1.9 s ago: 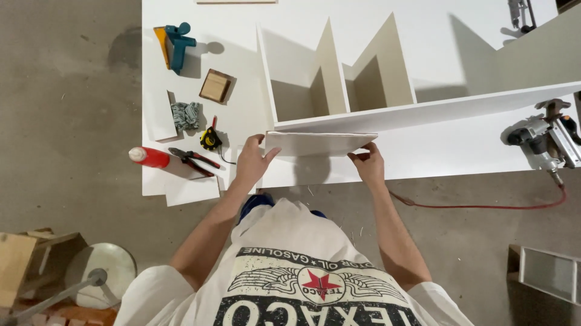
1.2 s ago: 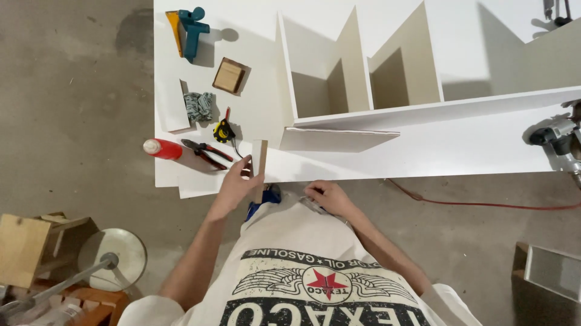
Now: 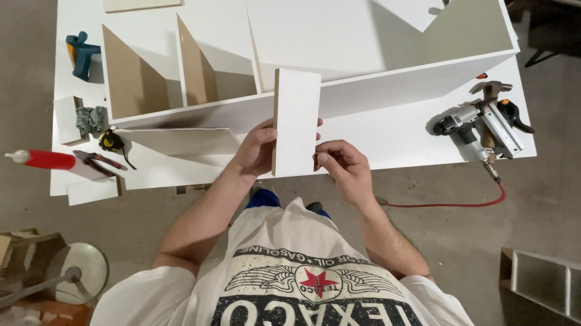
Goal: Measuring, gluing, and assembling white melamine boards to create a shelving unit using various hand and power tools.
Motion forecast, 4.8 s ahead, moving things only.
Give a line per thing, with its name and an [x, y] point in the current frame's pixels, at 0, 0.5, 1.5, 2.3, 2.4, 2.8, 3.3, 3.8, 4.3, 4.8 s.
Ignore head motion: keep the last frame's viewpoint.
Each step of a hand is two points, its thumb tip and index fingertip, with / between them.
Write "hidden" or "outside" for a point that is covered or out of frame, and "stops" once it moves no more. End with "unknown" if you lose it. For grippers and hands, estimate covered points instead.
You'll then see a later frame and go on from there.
small white spacer board: [297, 123] [342, 106] [216, 137] [156, 187] [143, 180] [139, 166] [151, 171] [147, 172] [136, 177] [136, 177]
small white spacer board: [69, 120] [69, 120] [69, 120] [69, 120] [69, 120] [72, 103] [75, 105] [51, 90] outside [19, 171]
left hand: [279, 132]/[306, 118] [296, 128]/[303, 89] [240, 173]/[220, 131] [113, 209]/[106, 201] [99, 183]/[94, 178] [76, 112]/[63, 113] [88, 106]/[68, 111] [66, 86]/[34, 95] outside outside/[43, 136]
right hand: [322, 156]/[317, 148] [349, 133]/[310, 114] [234, 187]/[231, 131] [148, 201]/[171, 189] [134, 192]/[159, 182] [127, 178]/[153, 172] [141, 183]/[163, 186] [139, 184]/[158, 187] [66, 185]/[69, 189] [23, 218]/[27, 205]

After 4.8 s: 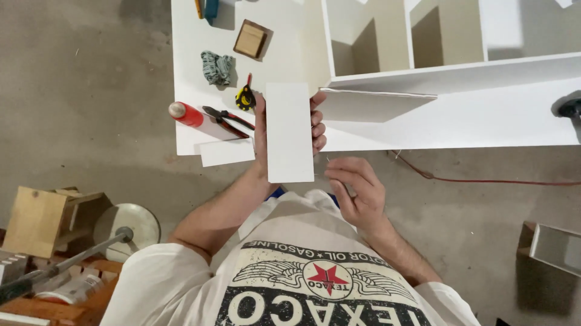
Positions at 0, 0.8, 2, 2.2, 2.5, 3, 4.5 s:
small white spacer board: [290, 132] [445, 190] [536, 110] [564, 97] outside [491, 38] [475, 63]
black and orange spring clamp: hidden hidden outside outside outside [523, 125] [535, 115]
left hand: [258, 95]/[325, 95] [464, 160]/[492, 182] [572, 111]/[564, 104] outside outside [540, 34]/[516, 34] [518, 53]/[500, 58]
right hand: [332, 184]/[325, 171] [483, 310]/[459, 261] outside outside outside [538, 102]/[530, 108] [553, 120]/[565, 77]

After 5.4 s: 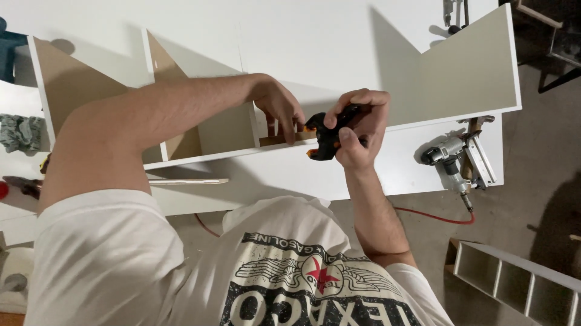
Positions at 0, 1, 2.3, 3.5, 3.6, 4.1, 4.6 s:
small white board with pencil marks: [42, 228] [42, 228] [42, 228] [90, 201] [103, 201] [111, 205] [164, 228]
black and orange spring clamp: [331, 133] [307, 129] [300, 144] stops
left hand: [291, 150]/[299, 144] [290, 153]/[298, 148] [88, 266]/[92, 267] outside outside outside [30, 136]/[32, 133]
right hand: [341, 129]/[359, 103] [310, 131]/[323, 94] [250, 217]/[255, 213] outside [16, 239]/outside [29, 245]/outside [80, 264]/[72, 233]

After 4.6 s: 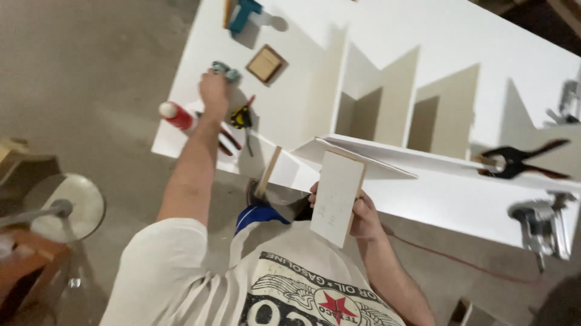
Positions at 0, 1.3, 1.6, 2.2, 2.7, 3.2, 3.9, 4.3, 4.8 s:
small white board with pencil marks: [338, 197] [407, 284] [439, 272] [512, 252] [496, 236] [530, 232] [565, 229] [541, 217] [549, 213]
grey-green patterned rag: [224, 72] [443, 310] [466, 290] [518, 227] outside outside outside outside outside
left hand: [223, 82]/[221, 80] [442, 312]/[446, 302] [467, 290]/[469, 284] [513, 223]/[517, 219] outside outside [578, 247]/outside outside outside
right hand: [358, 203]/[326, 175] [432, 325]/[466, 309] [461, 309]/[499, 297] [576, 275]/[540, 238] [566, 252]/[525, 224] outside/[561, 221] outside outside outside

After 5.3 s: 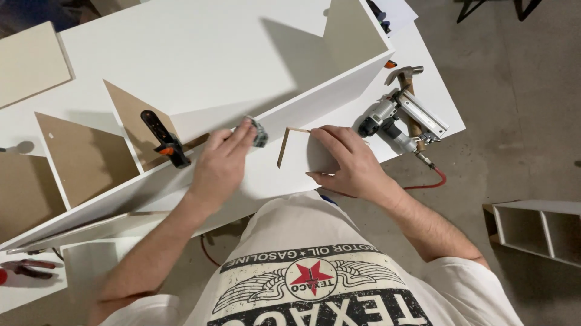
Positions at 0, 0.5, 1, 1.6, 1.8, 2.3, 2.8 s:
small white board with pencil marks: [298, 149] [313, 134] [316, 117] [263, 100] [276, 84] [230, 80] [216, 144]
grey-green patterned rag: [254, 132] [257, 163] [236, 211] outside outside [17, 243] hidden
left hand: [246, 145]/[257, 133] [255, 162]/[251, 158] [231, 212]/[226, 206] [8, 280]/outside [4, 251]/outside [41, 272]/[35, 264] [171, 271]/[176, 266]
right hand: [314, 170]/[313, 129] [312, 152]/[315, 111] [337, 94]/[295, 109] [266, 65]/[237, 67] [266, 46]/[245, 53] [224, 73]/[226, 73] [206, 146]/[210, 148]

